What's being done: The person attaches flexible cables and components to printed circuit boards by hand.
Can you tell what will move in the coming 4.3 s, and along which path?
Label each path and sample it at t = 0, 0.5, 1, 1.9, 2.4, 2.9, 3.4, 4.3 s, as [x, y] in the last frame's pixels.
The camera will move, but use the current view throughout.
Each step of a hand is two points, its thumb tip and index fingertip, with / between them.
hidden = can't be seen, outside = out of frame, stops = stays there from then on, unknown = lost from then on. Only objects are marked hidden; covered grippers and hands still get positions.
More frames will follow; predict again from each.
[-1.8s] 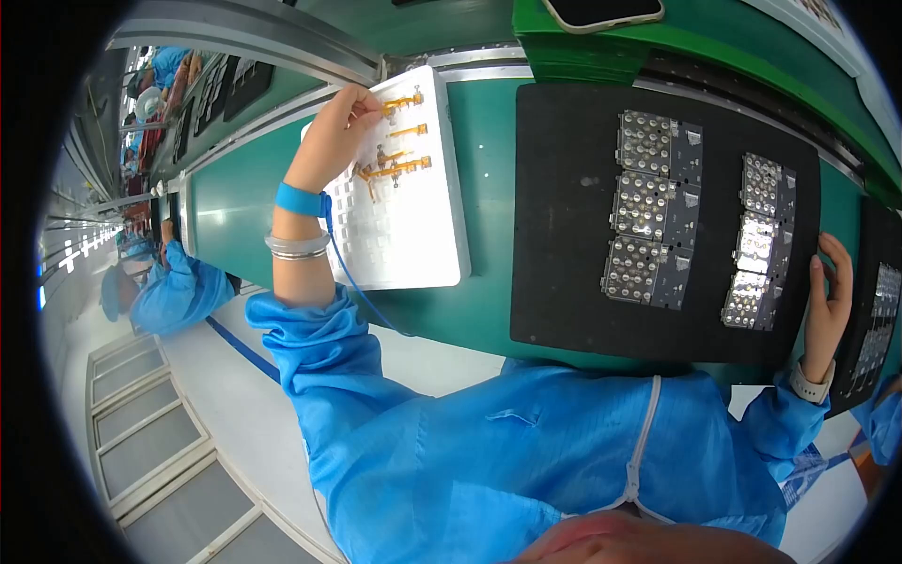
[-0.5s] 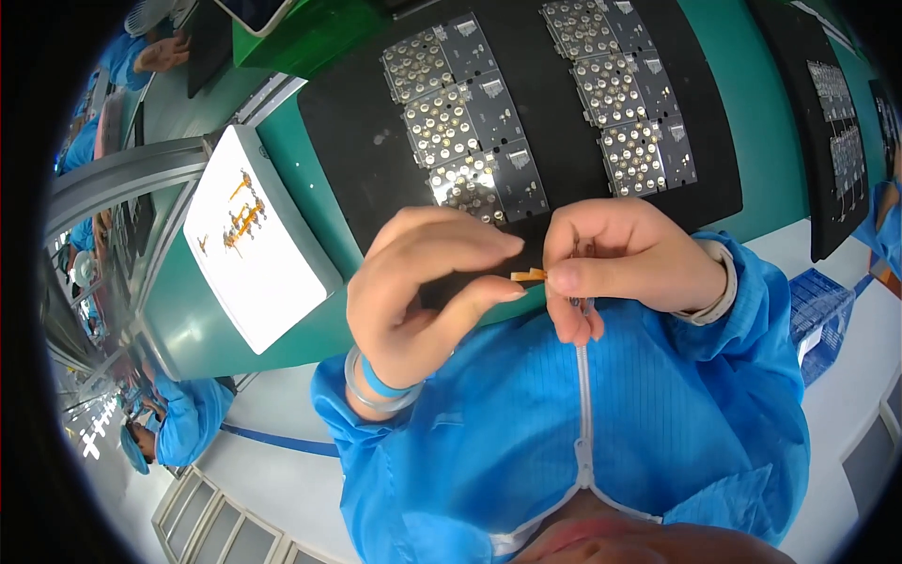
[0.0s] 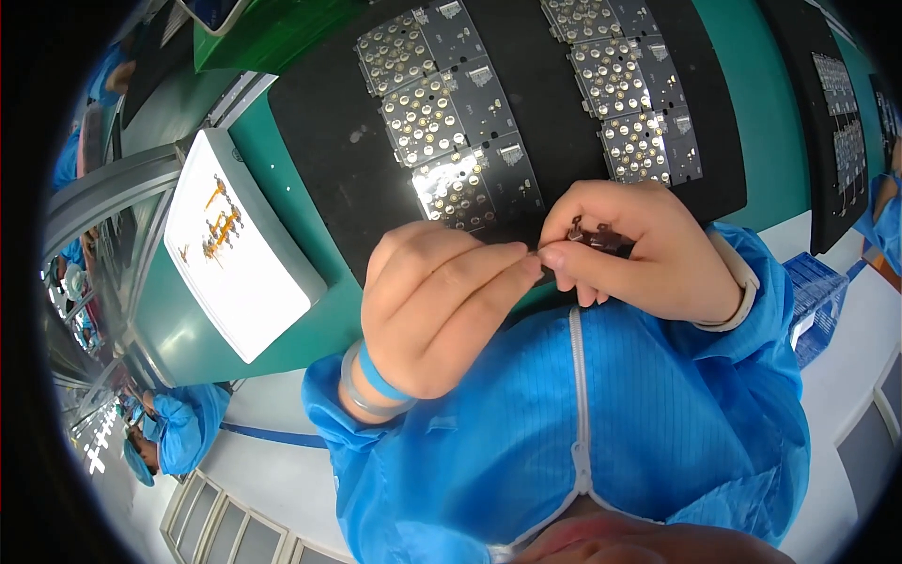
orange flex cable: [531, 228] [540, 187] [540, 190] [560, 178] [552, 180] [543, 182] stops
orange flex cable: hidden hidden hidden [610, 195] [564, 164] [512, 134] [520, 118] hidden
left hand: [511, 295]/[522, 262] [493, 251]/[493, 194] [490, 239]/[510, 190] [477, 239]/[511, 180] [492, 228]/[497, 172] [442, 202]/[440, 156] [471, 182]/[475, 124] [460, 152]/[460, 105]
right hand: [548, 261]/[554, 262] [553, 175]/[576, 185] [556, 179]/[582, 187] [632, 185]/[632, 177] [551, 175]/[558, 172] [532, 131]/[546, 140] [527, 103]/[555, 116] [542, 77]/[471, 48]

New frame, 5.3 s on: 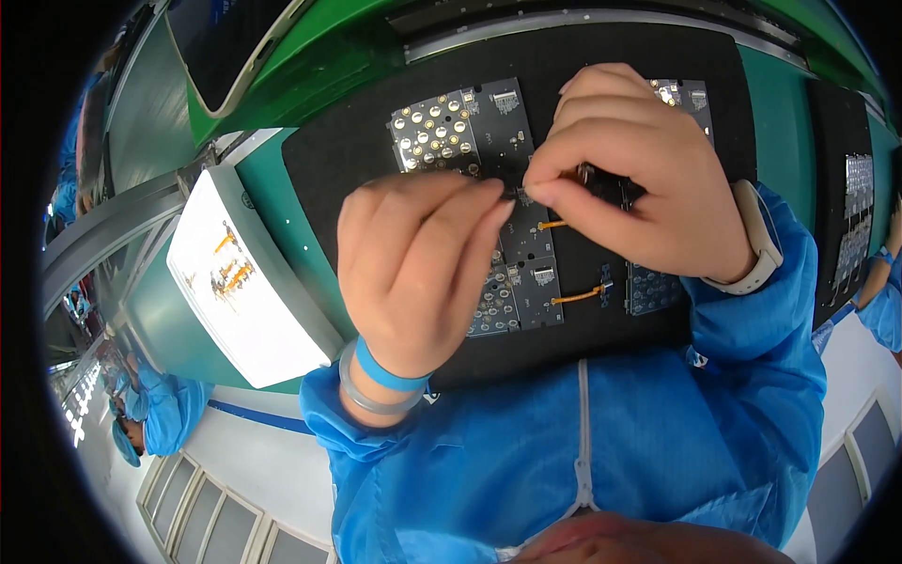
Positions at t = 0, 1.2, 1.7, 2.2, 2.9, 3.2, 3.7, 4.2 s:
orange flex cable: [523, 193] [506, 207] [541, 133] stops
left hand: [485, 208]/[482, 184] [483, 227]/[481, 196] [476, 200]/[488, 132] [476, 202]/[500, 134] [446, 225]/[438, 162] [247, 276]/[232, 271] [241, 271]/[232, 269] [245, 265]/[236, 260]
right hand: [548, 187]/[544, 181] [535, 207]/[527, 197] [550, 136]/[554, 133] unknown

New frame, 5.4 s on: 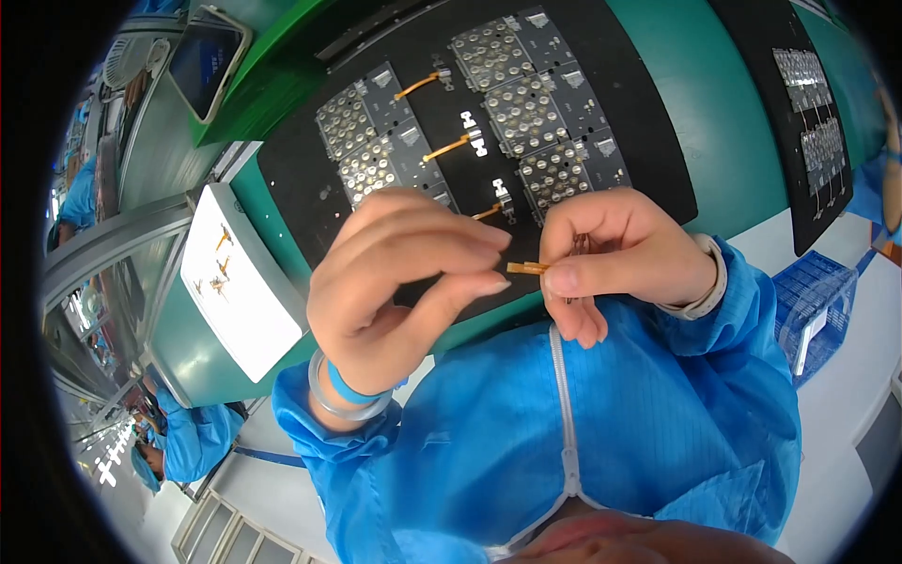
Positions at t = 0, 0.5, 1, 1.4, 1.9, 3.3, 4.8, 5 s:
orange flex cable: [527, 268] [589, 234] [615, 184] [617, 179] hidden [640, 179] stops
orange flex cable: hidden hidden [615, 175] [615, 170] [615, 175] [603, 126] [596, 100] [596, 100]
orange flex cable: hidden hidden hidden hidden hidden hidden [633, 54] [607, 74]
left hand: [493, 278]/[482, 250] [542, 282]/[566, 244] [570, 251]/[589, 209] [558, 239]/[589, 186] [569, 241]/[600, 186] [587, 227]/[588, 185] [541, 115]/[568, 71] [545, 102]/[564, 71]
right hand: [547, 275]/[553, 299] [600, 243]/[592, 249] [625, 172]/[636, 183] [629, 169]/[639, 187] [630, 175]/[639, 189] [615, 110]/[629, 125] [619, 62]/[558, 40] [593, 76]/[524, 53]

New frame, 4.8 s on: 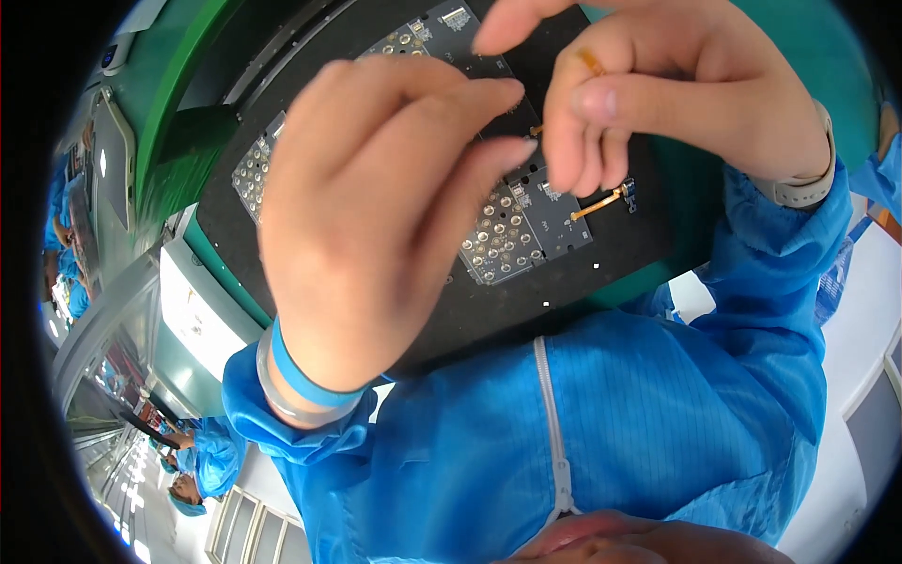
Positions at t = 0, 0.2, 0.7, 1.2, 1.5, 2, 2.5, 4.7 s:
orange flex cable: [591, 63] [550, 98] [528, 94] [509, 90] [500, 47] [518, 37] [516, 39] hidden
black foam tray: [409, 183] [409, 183] [409, 183] [409, 183] [409, 183] [409, 183] [409, 183] [801, 103]
keypad circuit board panel: [261, 176] [261, 176] [261, 176] [261, 176] [261, 176] [261, 176] [261, 176] [805, 62]
keypad circuit board panel: [472, 148] [472, 148] [472, 148] [472, 148] [472, 148] [472, 148] [472, 148] [826, 160]
left hand: [464, 156]/[493, 96] [462, 147]/[482, 106] [498, 184]/[519, 146] [431, 114]/[447, 92] [401, 107]/[411, 85] [436, 120]/[463, 62] [427, 123]/[469, 57] [468, 276]/[379, 218]
right hand: [565, 83]/[480, 47] [520, 117]/[435, 73] [531, 165]/[416, 82] [508, 85]/[485, 54] [525, 28]/[507, 13] [514, 39]/[519, 31] [509, 37]/[518, 33] [847, 213]/[847, 212]

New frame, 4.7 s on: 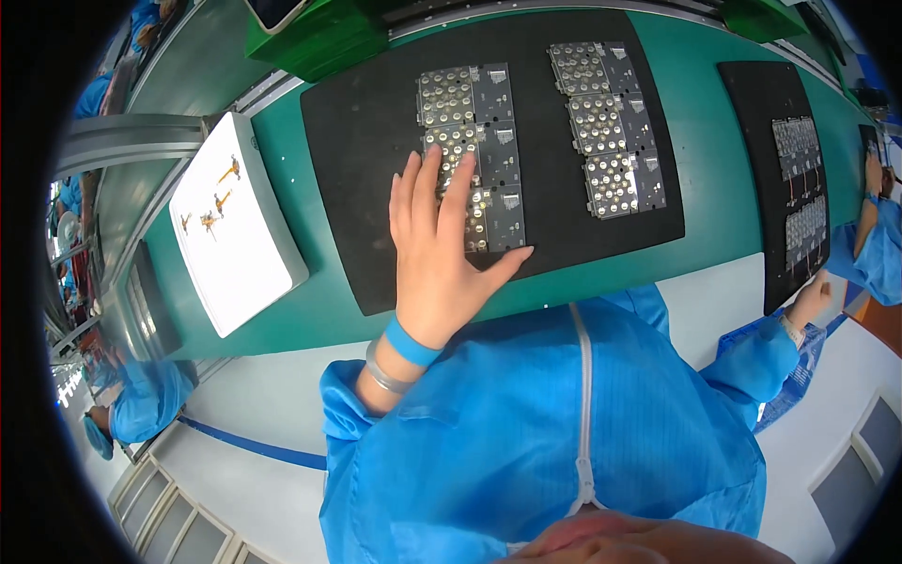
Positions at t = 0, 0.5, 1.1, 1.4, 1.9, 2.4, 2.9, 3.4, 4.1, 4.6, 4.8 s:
orange flex cable: hidden hidden hidden [214, 222] [198, 236] [456, 264] [468, 258] [485, 276] [489, 245] [492, 245] [505, 239]
orange flex cable: hidden hidden hidden hidden hidden hidden [480, 229] [489, 265] [498, 226] [497, 228] [524, 207]
black foam tray: [500, 155] [480, 163] stops
keypad circuit board panel: [472, 158] [404, 166] [405, 180] stops
keypad circuit board panel: [610, 124] [612, 125] [585, 137] [588, 141] [577, 134] stops
left hand: [509, 251]/[470, 158] [470, 265]/[399, 182] [222, 236]/[200, 225] [224, 224]/[212, 215] [192, 245]/[191, 235] [433, 276]/[418, 232] [440, 278]/[435, 259] [454, 297]/[458, 270] [406, 270]/[398, 246] [441, 285]/[464, 244] [438, 284]/[478, 242]
right hand: [823, 274]/[823, 277] [590, 218]/[645, 117] [585, 225]/[629, 130] [606, 185]/[631, 122] [593, 181]/[597, 126] [455, 282]/[449, 254] [483, 267]/[480, 256] [495, 280]/[506, 275] [499, 234]/[513, 240] [499, 241]/[514, 239] [528, 215]/[538, 208]

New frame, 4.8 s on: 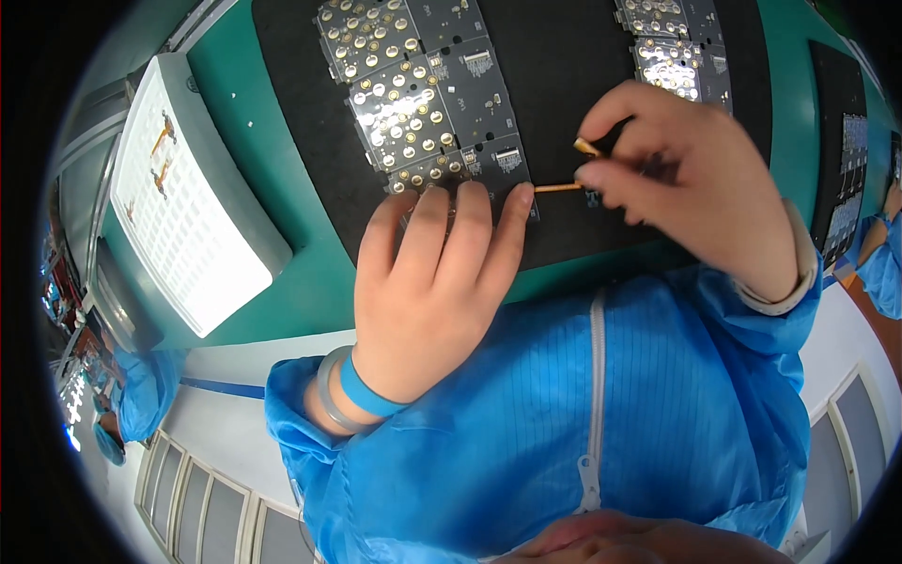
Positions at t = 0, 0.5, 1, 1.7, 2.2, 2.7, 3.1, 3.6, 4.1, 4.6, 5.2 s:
orange flex cable: [588, 148] [528, 204] [515, 113] [501, 135] [522, 105] [527, 104] [528, 105] [530, 95] stops
orange flex cable: [161, 176] [161, 176] [161, 176] [161, 176] [161, 176] [161, 176] [161, 176] [218, 133] [323, 83] [476, 52] [487, 15]
left hand: [469, 245]/[525, 190] [489, 225]/[496, 197] [416, 163]/[415, 135] [467, 170]/[468, 130] [350, 132]/[347, 117] [357, 126]/[347, 112] [441, 178]/[493, 116] [231, 159]/[215, 115] [166, 172]/[158, 164] [412, 93]/[421, 50] [342, 55]/[346, 28]
right hand: [597, 162]/[608, 153] [552, 203]/[501, 157] [533, 133]/[535, 109] [531, 147]/[528, 132] [540, 118]/[540, 109] [546, 119]/[542, 109] [544, 116]/[544, 107] [556, 110]/[554, 89] [615, 116]/[616, 95] [482, 74]/[451, 30] [503, 26]/[503, 12]

